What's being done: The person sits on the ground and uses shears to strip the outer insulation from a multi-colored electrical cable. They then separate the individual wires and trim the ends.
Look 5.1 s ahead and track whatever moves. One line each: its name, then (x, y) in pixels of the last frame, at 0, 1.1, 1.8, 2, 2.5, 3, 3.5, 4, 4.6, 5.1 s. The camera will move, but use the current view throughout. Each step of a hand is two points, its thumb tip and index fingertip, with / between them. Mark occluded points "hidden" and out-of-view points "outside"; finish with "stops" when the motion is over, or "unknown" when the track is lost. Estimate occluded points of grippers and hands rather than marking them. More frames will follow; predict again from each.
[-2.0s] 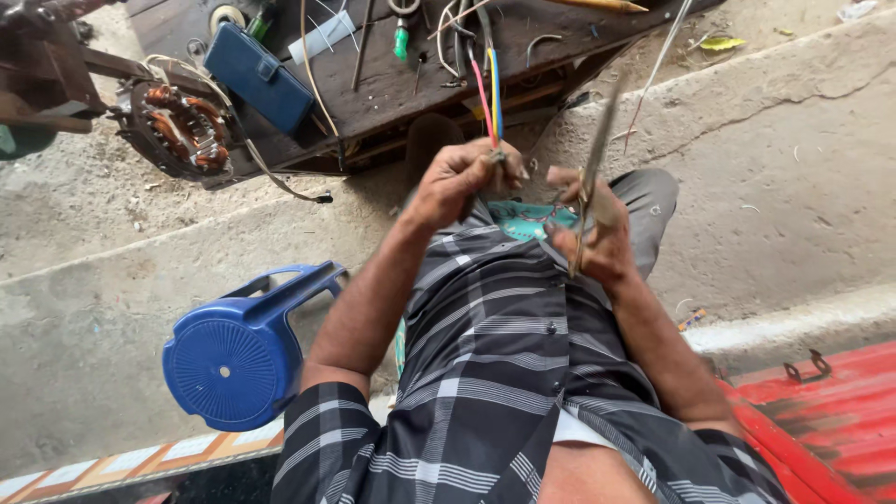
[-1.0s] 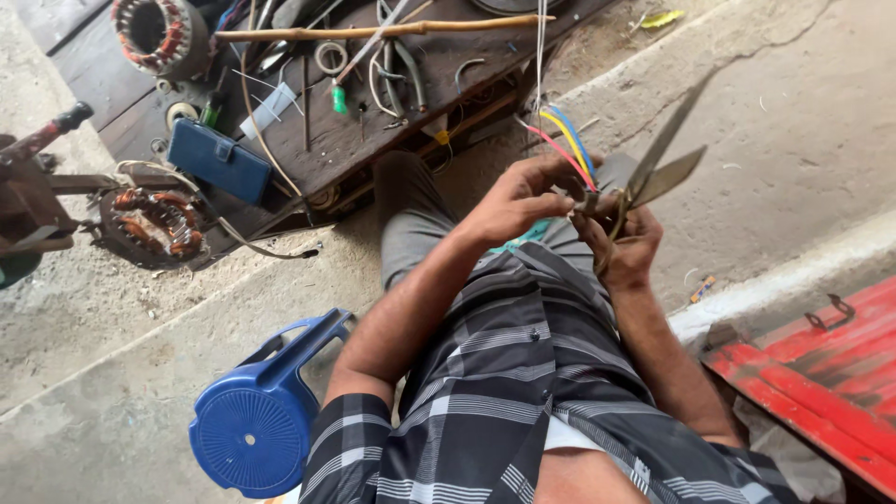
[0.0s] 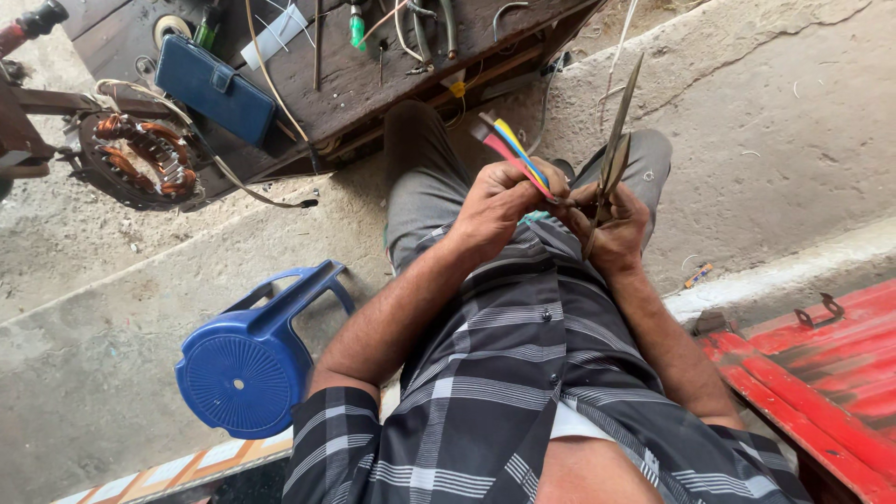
large brass-handled shears: (608, 182) (581, 186) (613, 204) (603, 216) (596, 212) (584, 212) (602, 198) (583, 210) stops
grey cable with red, yellow and blue wires: (547, 195) (537, 215) (537, 212) (532, 209) (528, 205) (527, 198) (532, 211) (531, 203) (525, 199) (520, 223)
left hand: (551, 183)/(558, 195) (516, 183)/(527, 228) (544, 240)/(549, 220) (541, 247)/(543, 226) (545, 243)/(544, 212) (543, 236)/(540, 220) (545, 240)/(543, 191) (542, 237)/(541, 186) (542, 232)/(538, 208) (537, 236)/(539, 210)
right hand: (561, 211)/(575, 200) (547, 204)/(565, 192) (583, 234)/(630, 212) (579, 242)/(631, 223) (570, 247)/(622, 222) (562, 231)/(598, 219) (571, 252)/(598, 227) (555, 239)/(609, 218) (557, 224)/(610, 216) (556, 224)/(613, 225)

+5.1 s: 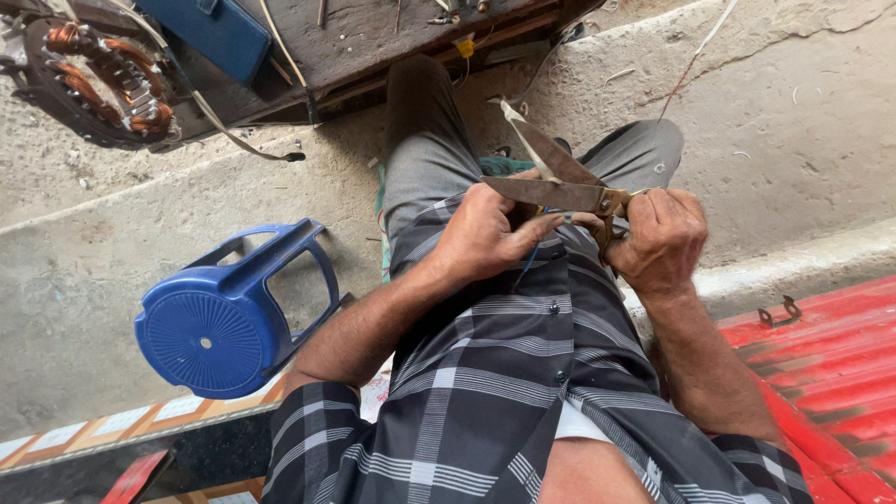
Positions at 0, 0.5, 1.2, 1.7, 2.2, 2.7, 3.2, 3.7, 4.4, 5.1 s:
large brass-handled shears: (601, 199) (603, 199) (551, 153) (597, 150) (670, 212) (651, 203) (607, 250) (602, 246) (597, 249) (635, 216)
grey cable with red, yellow and blue wires: (540, 210) (525, 207) (529, 208) (529, 183) (540, 171) (553, 248) (528, 281) (528, 283) (519, 291) (553, 207)
left hand: (558, 225)/(562, 197) (524, 236)/(543, 199) (524, 227)/(542, 217) (541, 192)/(544, 169) (526, 169)/(555, 169) (566, 281)/(523, 233) (549, 321)/(564, 264) (546, 317)/(550, 267) (532, 323)/(535, 276) (560, 215)/(578, 189)
right hand: (572, 214)/(630, 221) (586, 222)/(643, 231) (535, 169)/(538, 143) (538, 193)/(565, 181) (615, 241)/(631, 229) (617, 252)/(634, 217) (609, 282)/(632, 242) (606, 273)/(629, 231) (636, 242)/(631, 232) (588, 256)/(620, 239)

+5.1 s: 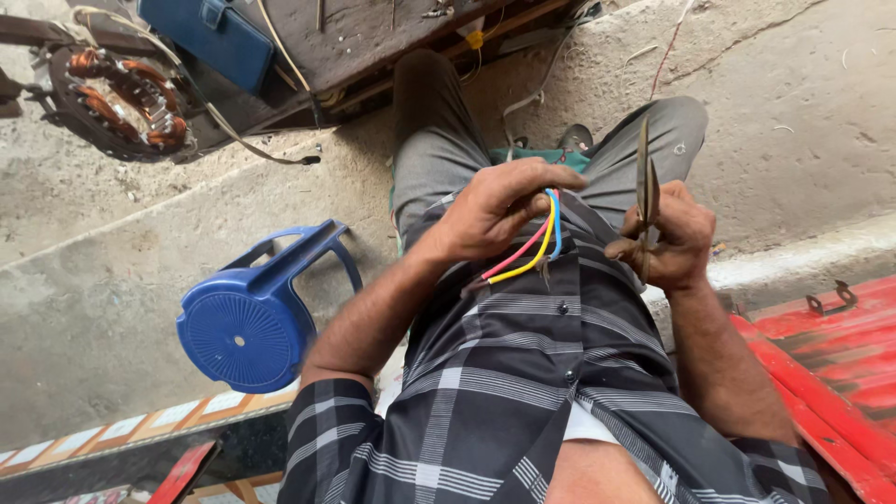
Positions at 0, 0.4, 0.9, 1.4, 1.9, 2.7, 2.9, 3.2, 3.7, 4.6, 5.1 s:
large brass-handled shears: (645, 207) (646, 207) (634, 228) (641, 267) (645, 269) (644, 291) (637, 287) (634, 292) (644, 288) (686, 284) (668, 265)
grey cable with red, yellow and blue wires: (552, 200) (528, 193) (528, 240) (559, 240) (581, 236) (584, 248) (581, 241) (587, 248) (591, 237) (561, 241) (596, 218)
left hand: (559, 208)/(577, 182) (535, 201)/(547, 187) (531, 214)/(547, 266) (562, 248)/(563, 292) (578, 272)/(563, 297) (590, 256)/(571, 300) (586, 251)/(570, 295) (598, 256)/(574, 295) (598, 248)/(572, 280) (577, 267)/(577, 279) (579, 230)/(577, 233)
right hand: (597, 251)/(631, 232) (598, 240)/(635, 227) (594, 247)/(642, 220) (677, 266)/(698, 247) (693, 274)/(708, 244) (684, 274)/(697, 278) (679, 273)/(698, 278) (673, 283)/(694, 282) (685, 312)/(701, 296) (703, 279)/(744, 282) (717, 263)/(729, 278)

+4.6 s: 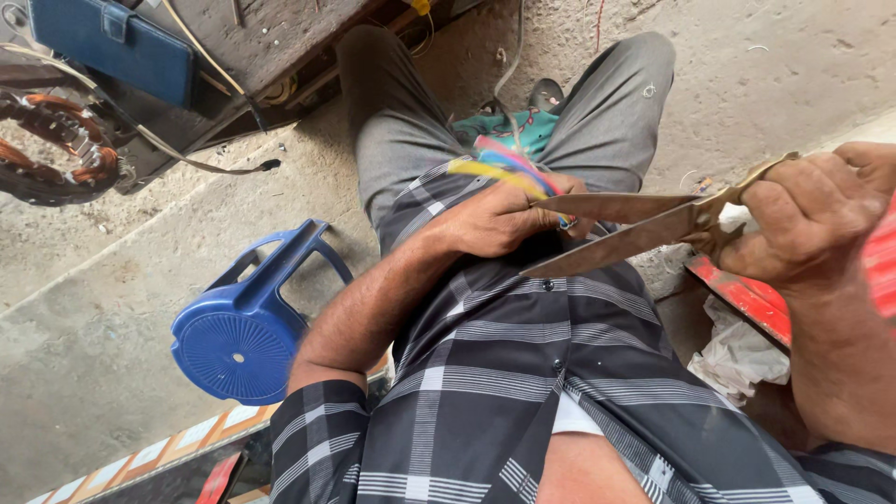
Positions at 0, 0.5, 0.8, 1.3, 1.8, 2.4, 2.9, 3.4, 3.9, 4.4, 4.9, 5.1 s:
large brass-handled shears: (694, 217) (673, 197) (656, 182) (659, 183) (757, 158) (558, 22) outside stops
grey cable with red, yellow and blue wires: (549, 193) (583, 160) (576, 147) (589, 152) (559, 154) (439, 85) (415, 75) (406, 65) (436, 47) outside outside (346, 8)
left hand: (570, 219)/(573, 232) (566, 177)/(565, 180) (578, 187)/(610, 166) (570, 174)/(574, 136) (548, 147)/(569, 147) (442, 102)/(477, 100) (433, 83)/(449, 71) (355, 43)/(388, 43) (127, 80)/(163, 65) (360, 160)/(374, 160) (346, 111)/(366, 111) (375, 100)/(395, 98)
right hand: (713, 206)/(760, 201) (727, 184)/(742, 200) (660, 172)/(707, 190) (699, 173)/(723, 193) (689, 180)/(747, 181) (543, 82)/(570, 89) outside (462, 99)/(484, 121) (479, 104)/(484, 125) (403, 15)/(409, 34) (445, 52)/(439, 47) (426, 51)/(436, 68)

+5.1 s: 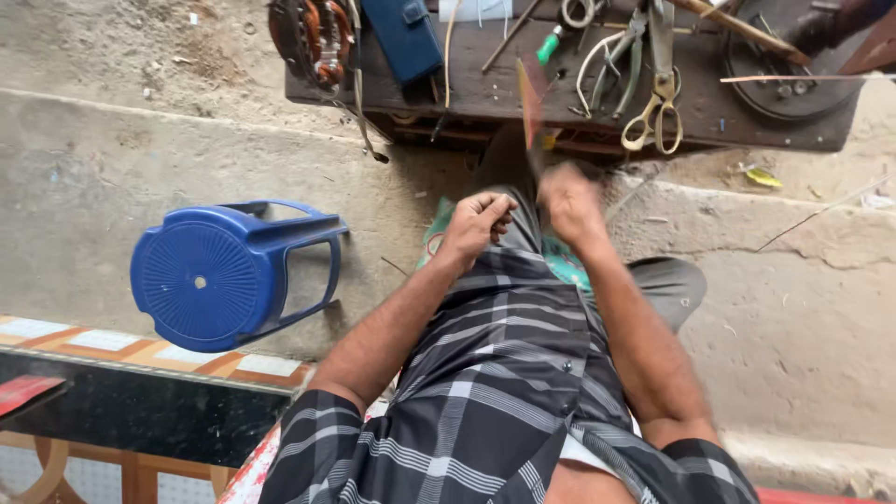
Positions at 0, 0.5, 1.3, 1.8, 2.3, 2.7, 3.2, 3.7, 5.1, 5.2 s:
grey cable with red, yellow and blue wires: (533, 140) (546, 219) (560, 239) (576, 252) (576, 258) (591, 270) (607, 235) (468, 153) (443, 132) (434, 138)
left hand: (505, 200)/(516, 209) (544, 202)/(546, 224) (527, 156)/(535, 176) (566, 208)/(585, 212) (558, 172)/(569, 187) (567, 190)/(577, 208) (531, 129)/(549, 138) (463, 131)/(481, 141) (445, 130)/(458, 120) (440, 130)/(449, 122)
right hand: (559, 202)/(553, 214) (556, 251)/(563, 260) (576, 288)/(586, 294) (588, 293)/(590, 304) (591, 303)/(589, 309) (587, 283)/(581, 284) (610, 254)/(591, 255) (540, 168)/(539, 161) outside outside

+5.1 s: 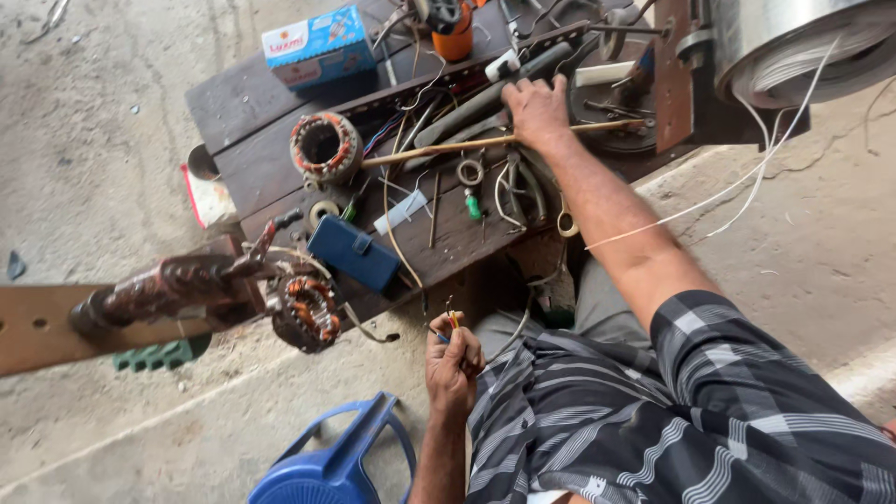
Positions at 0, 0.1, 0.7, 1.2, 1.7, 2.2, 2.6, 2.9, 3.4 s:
grey cable with red, yellow and blue wires: (456, 336) (453, 344) (514, 336) (570, 342) (577, 344) (580, 342) (579, 338) (582, 337) (611, 344)
long flat metal blade: hidden hidden (487, 275) (591, 272) (576, 272) (543, 302) (532, 308) (537, 300) (574, 277)
left hand: (457, 334)/(461, 320) (453, 336)/(454, 325) (517, 322)/(520, 300) (573, 334)/(568, 307) (577, 333)/(579, 305) (581, 332)/(581, 302) (580, 330)/(580, 300) (583, 330)/(584, 301) (623, 344)/(622, 339)
right hand: (510, 113)/(511, 101) (527, 90)/(520, 83) (564, 304)/(562, 294) (618, 332)/(606, 305) (635, 322)/(624, 317) (611, 311)/(615, 310) (604, 312)/(608, 308) (613, 308)/(614, 305) (640, 340)/(632, 332)

